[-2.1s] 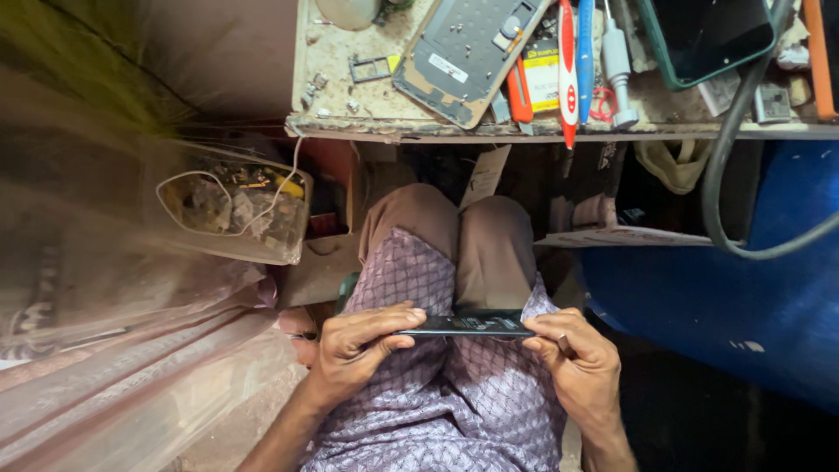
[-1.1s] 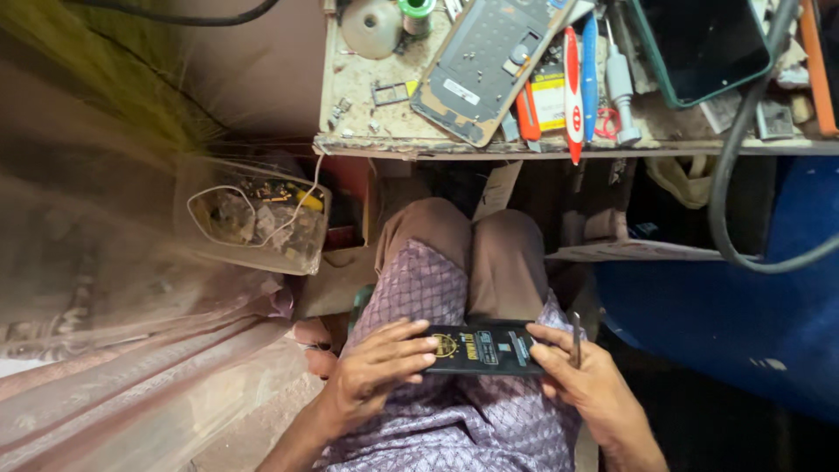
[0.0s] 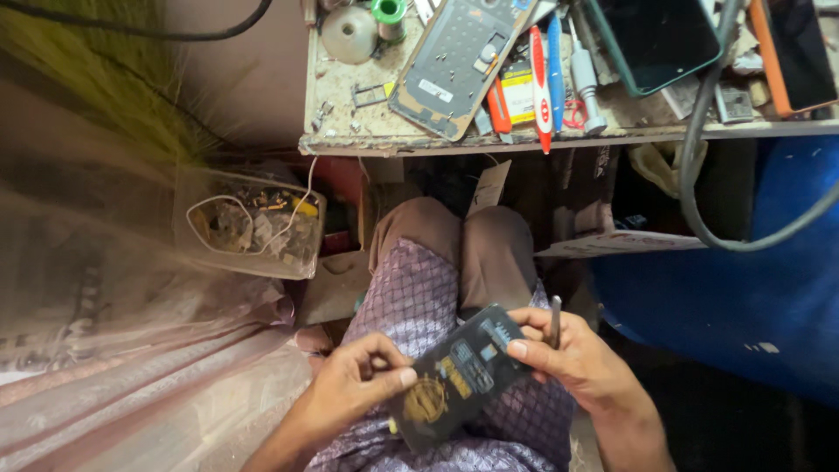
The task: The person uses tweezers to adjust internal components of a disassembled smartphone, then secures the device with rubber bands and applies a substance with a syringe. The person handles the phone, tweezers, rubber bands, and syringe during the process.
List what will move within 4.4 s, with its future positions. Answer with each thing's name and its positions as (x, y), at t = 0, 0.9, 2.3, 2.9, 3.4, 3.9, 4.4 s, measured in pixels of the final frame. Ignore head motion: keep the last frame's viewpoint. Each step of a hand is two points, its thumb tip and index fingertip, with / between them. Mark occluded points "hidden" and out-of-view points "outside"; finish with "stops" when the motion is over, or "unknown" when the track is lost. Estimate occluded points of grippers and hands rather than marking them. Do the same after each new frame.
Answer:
black smartphone with gold-printed screen film: (459, 378) (416, 374) (418, 375) (435, 377) (428, 374) stops
metal tweezers: (554, 324) (495, 338) (493, 332) (507, 311) (510, 320) (511, 327) (505, 333)
left hand: (415, 371)/(412, 363) (406, 343)/(429, 339) (402, 355)/(423, 338) (421, 358)/(431, 347) (418, 328)/(423, 324) (414, 331)/(421, 322) (411, 331)/(419, 323)
right hand: (506, 342)/(488, 325) (448, 359)/(447, 355) (447, 355)/(435, 343) (471, 331)/(454, 330) (466, 342)/(452, 334) stops

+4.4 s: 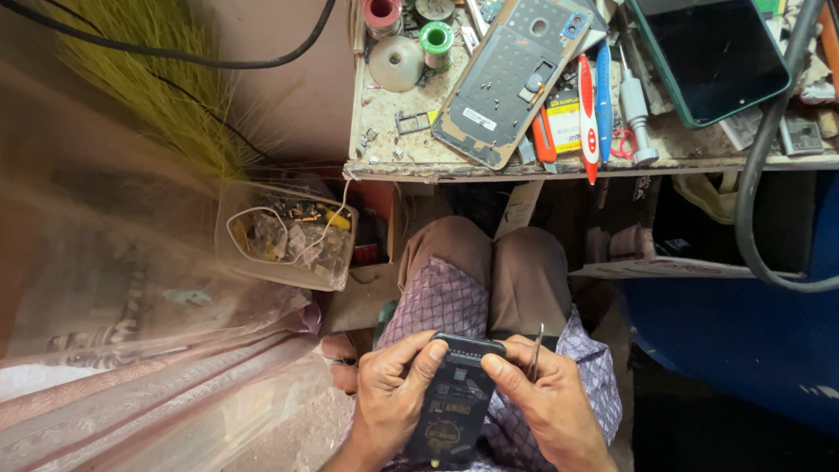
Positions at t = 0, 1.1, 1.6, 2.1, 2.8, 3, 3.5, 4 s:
black smartphone with gold-printed screen film: (455, 399) (431, 377) (452, 392) (455, 392) (458, 394) (464, 384) (462, 392) (454, 406)
metal tweezers: (536, 355) (504, 369) (518, 348) (529, 352) (524, 368) (529, 373) (528, 376) (506, 366)
left hand: (441, 349)/(448, 340) (401, 306)/(415, 306) (439, 350)/(445, 335) (448, 362)/(453, 332) (465, 383)/(470, 354) (468, 389)/(464, 362) (464, 387)/(463, 364) (445, 382)/(450, 351)
right hand: (491, 364)/(478, 357) (456, 382)/(450, 377) (481, 355)/(470, 341) (480, 360)/(471, 345) (478, 375)/(479, 356) (483, 381)/(483, 357) (482, 384)/(482, 353) (466, 381)/(469, 374)

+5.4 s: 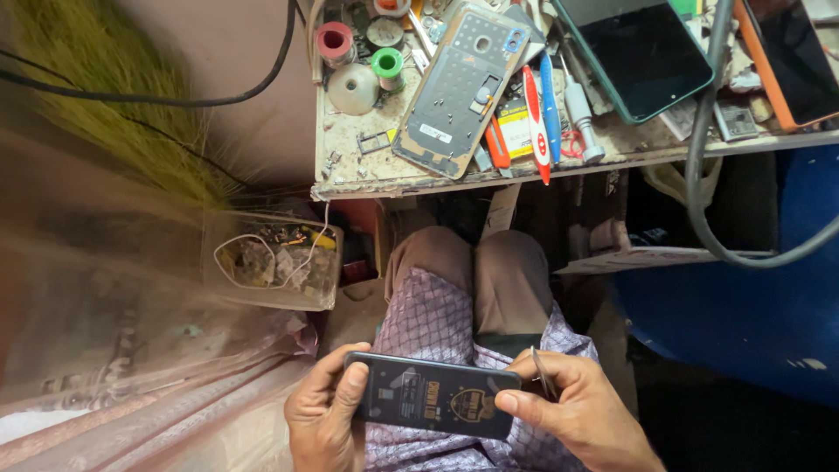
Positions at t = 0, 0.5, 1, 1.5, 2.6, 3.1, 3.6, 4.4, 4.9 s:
black smartphone with gold-printed screen film: (434, 396) (442, 398) (457, 406) (448, 422) (424, 349) (427, 312) (458, 308) (453, 371) (455, 377)
metal tweezers: (543, 375) (547, 370) (558, 378) (484, 410) (573, 195) (551, 113) (580, 119) stops
left hand: (360, 372)/(360, 347) (379, 397)/(386, 374) (395, 410)/(401, 387) (421, 426)/(424, 403) (359, 351)/(367, 331) (366, 325)/(369, 304) (397, 334)/(395, 314) (427, 345)/(436, 326) (428, 346)/(437, 327)
right hand: (503, 397)/(500, 394) (512, 381)/(501, 369) (526, 389)/(513, 372) (475, 415)/(470, 387) (576, 226)/(578, 178) (551, 160)/(547, 131) (505, 288)/(486, 265) (487, 333)/(475, 306) (490, 342)/(481, 312)

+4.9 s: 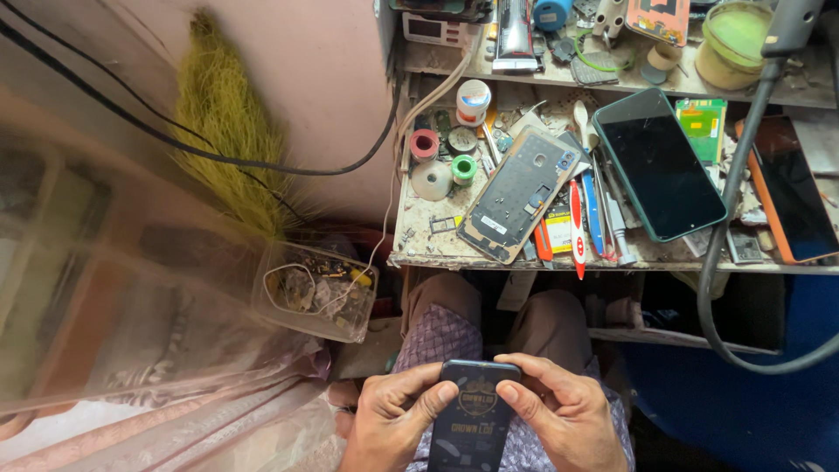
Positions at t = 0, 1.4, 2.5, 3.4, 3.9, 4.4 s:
black smartphone with gold-printed screen film: (473, 420) (441, 362) (424, 397) (419, 390) (422, 389) (422, 406)
left hand: (454, 388)/(462, 372) (402, 324)/(401, 316) (366, 397)/(373, 387) (372, 397)/(357, 379) (380, 399)/(344, 360) (366, 418)/(363, 369)
right hand: (506, 391)/(499, 362) (472, 423)/(459, 415) (484, 404)/(477, 409) (488, 383)/(473, 389) (485, 387)/(469, 370) (490, 418)/(481, 377)

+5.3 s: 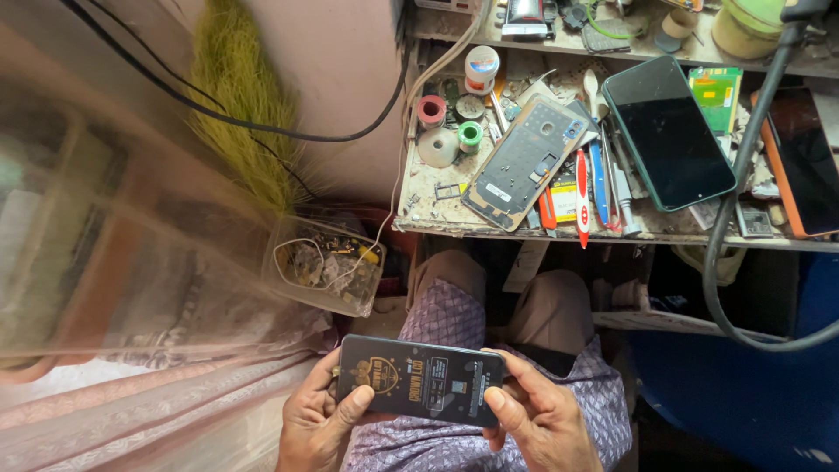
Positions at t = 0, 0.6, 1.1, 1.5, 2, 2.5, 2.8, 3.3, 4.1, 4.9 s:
black smartphone with gold-printed screen film: (419, 382) (421, 412) (423, 419) (422, 419) (419, 407) (436, 377) (437, 379) (434, 381) (438, 384) (439, 386)
left hand: (363, 390)/(355, 344) (385, 414)/(392, 368) (408, 403)/(416, 385) (407, 402)/(415, 384) (422, 371)/(433, 379) (418, 341)/(437, 361) (418, 342)/(438, 358) (413, 342)/(436, 358) (414, 351)/(435, 366) (417, 355)/(438, 365)
right hand: (491, 395)/(484, 355) (497, 414)/(484, 373) (500, 414)/(484, 378) (498, 415)/(485, 376) (495, 384)/(477, 356) (470, 390)/(454, 374) stops

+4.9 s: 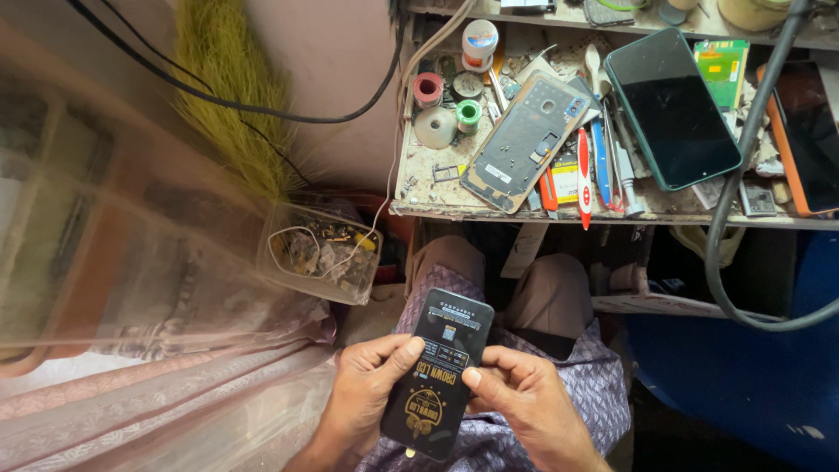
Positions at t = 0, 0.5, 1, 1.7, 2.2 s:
black smartphone with gold-printed screen film: (437, 374) (438, 376) (448, 385) (453, 384) (445, 383)
left hand: (415, 344)/(436, 353) (415, 354)/(435, 353) (436, 378)/(444, 358) (432, 371)/(445, 363) (435, 353)/(447, 343)
right hand: (471, 373)/(455, 363) (475, 367)/(457, 359) (485, 368)/(464, 361) (488, 369)/(470, 361) (483, 381)/(467, 367)

